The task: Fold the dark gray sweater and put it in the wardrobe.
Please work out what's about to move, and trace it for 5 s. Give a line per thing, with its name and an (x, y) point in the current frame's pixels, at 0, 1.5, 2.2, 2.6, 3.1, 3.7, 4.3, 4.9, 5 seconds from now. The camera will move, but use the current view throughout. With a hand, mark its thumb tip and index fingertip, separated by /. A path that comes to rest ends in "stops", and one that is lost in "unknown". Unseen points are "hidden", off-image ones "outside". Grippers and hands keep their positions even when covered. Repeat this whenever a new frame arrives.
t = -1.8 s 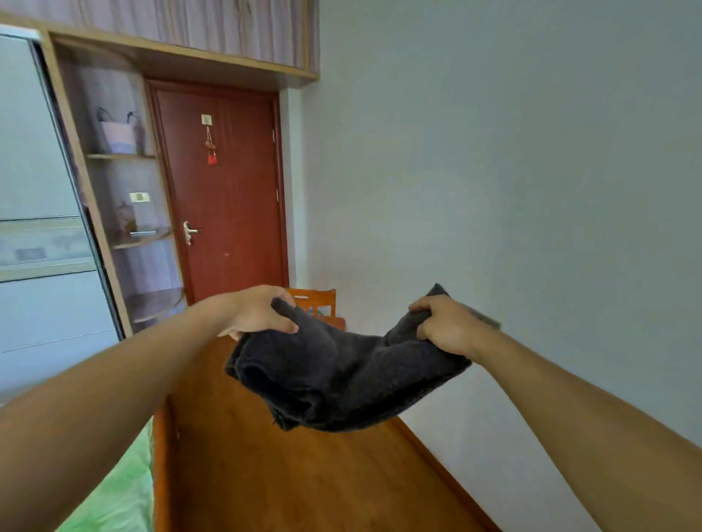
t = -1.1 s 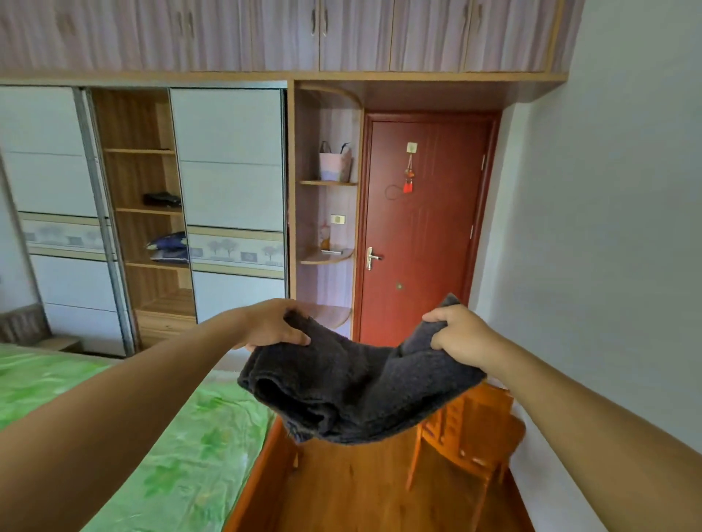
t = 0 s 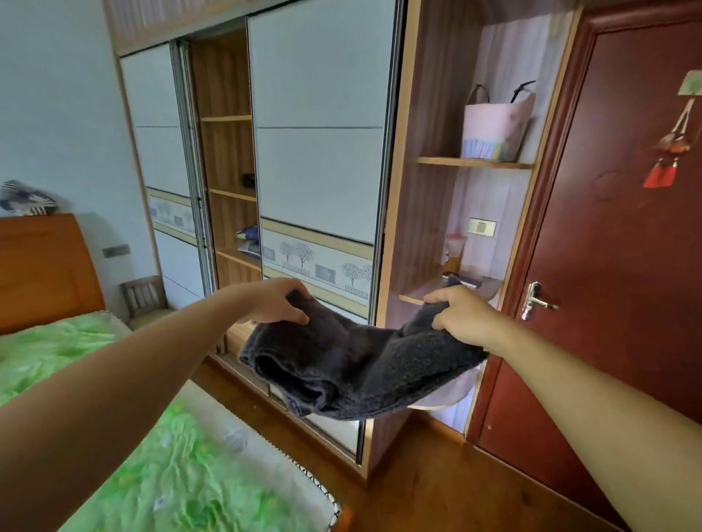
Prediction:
dark gray sweater: (360, 367) (267, 251) (200, 215) (188, 201) (192, 177) (226, 164) (250, 160) (257, 166) (258, 167)
left hand: (310, 318)/(312, 298) (231, 240)/(224, 233) (168, 205)/(164, 200) (162, 190)/(160, 186) (176, 172)/(176, 169) (232, 164)/(235, 161) (258, 158)/(263, 156) (272, 173)/(275, 172) (273, 174)/(275, 174)
right hand: (436, 323)/(422, 301) (284, 225)/(277, 226) (222, 196)/(216, 195) (211, 184)/(208, 186) (223, 170)/(222, 166) (271, 166)/(269, 168) (289, 163)/(293, 161) (278, 175)/(292, 176) (279, 176)/(293, 177)

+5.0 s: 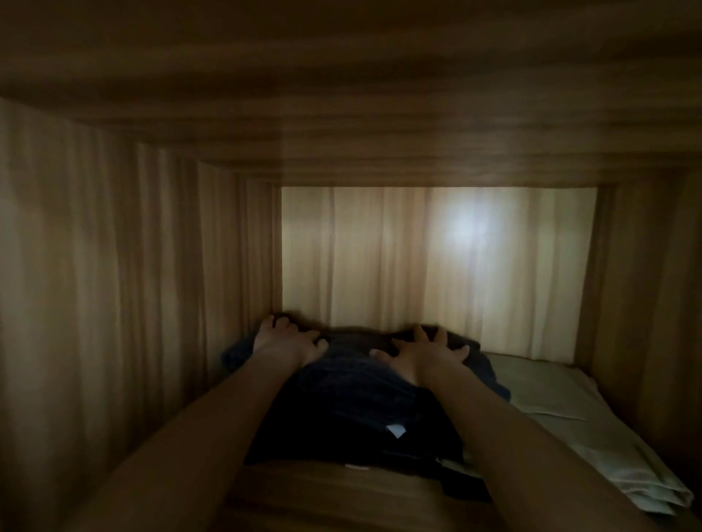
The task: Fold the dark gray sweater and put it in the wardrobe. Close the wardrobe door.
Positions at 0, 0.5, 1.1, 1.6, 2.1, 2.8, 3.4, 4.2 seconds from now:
dark gray sweater: (355, 370) (353, 377) (349, 388) (403, 512) (403, 512) (403, 512) (403, 512) hidden
left hand: (324, 341)/(315, 332) (320, 343)/(314, 329) (324, 348)/(320, 327) (331, 427)/(313, 387) outside outside unknown
right hand: (368, 354)/(393, 338) (386, 352)/(396, 345) (390, 357)/(398, 345) (438, 463)/(438, 417) outside outside outside unknown

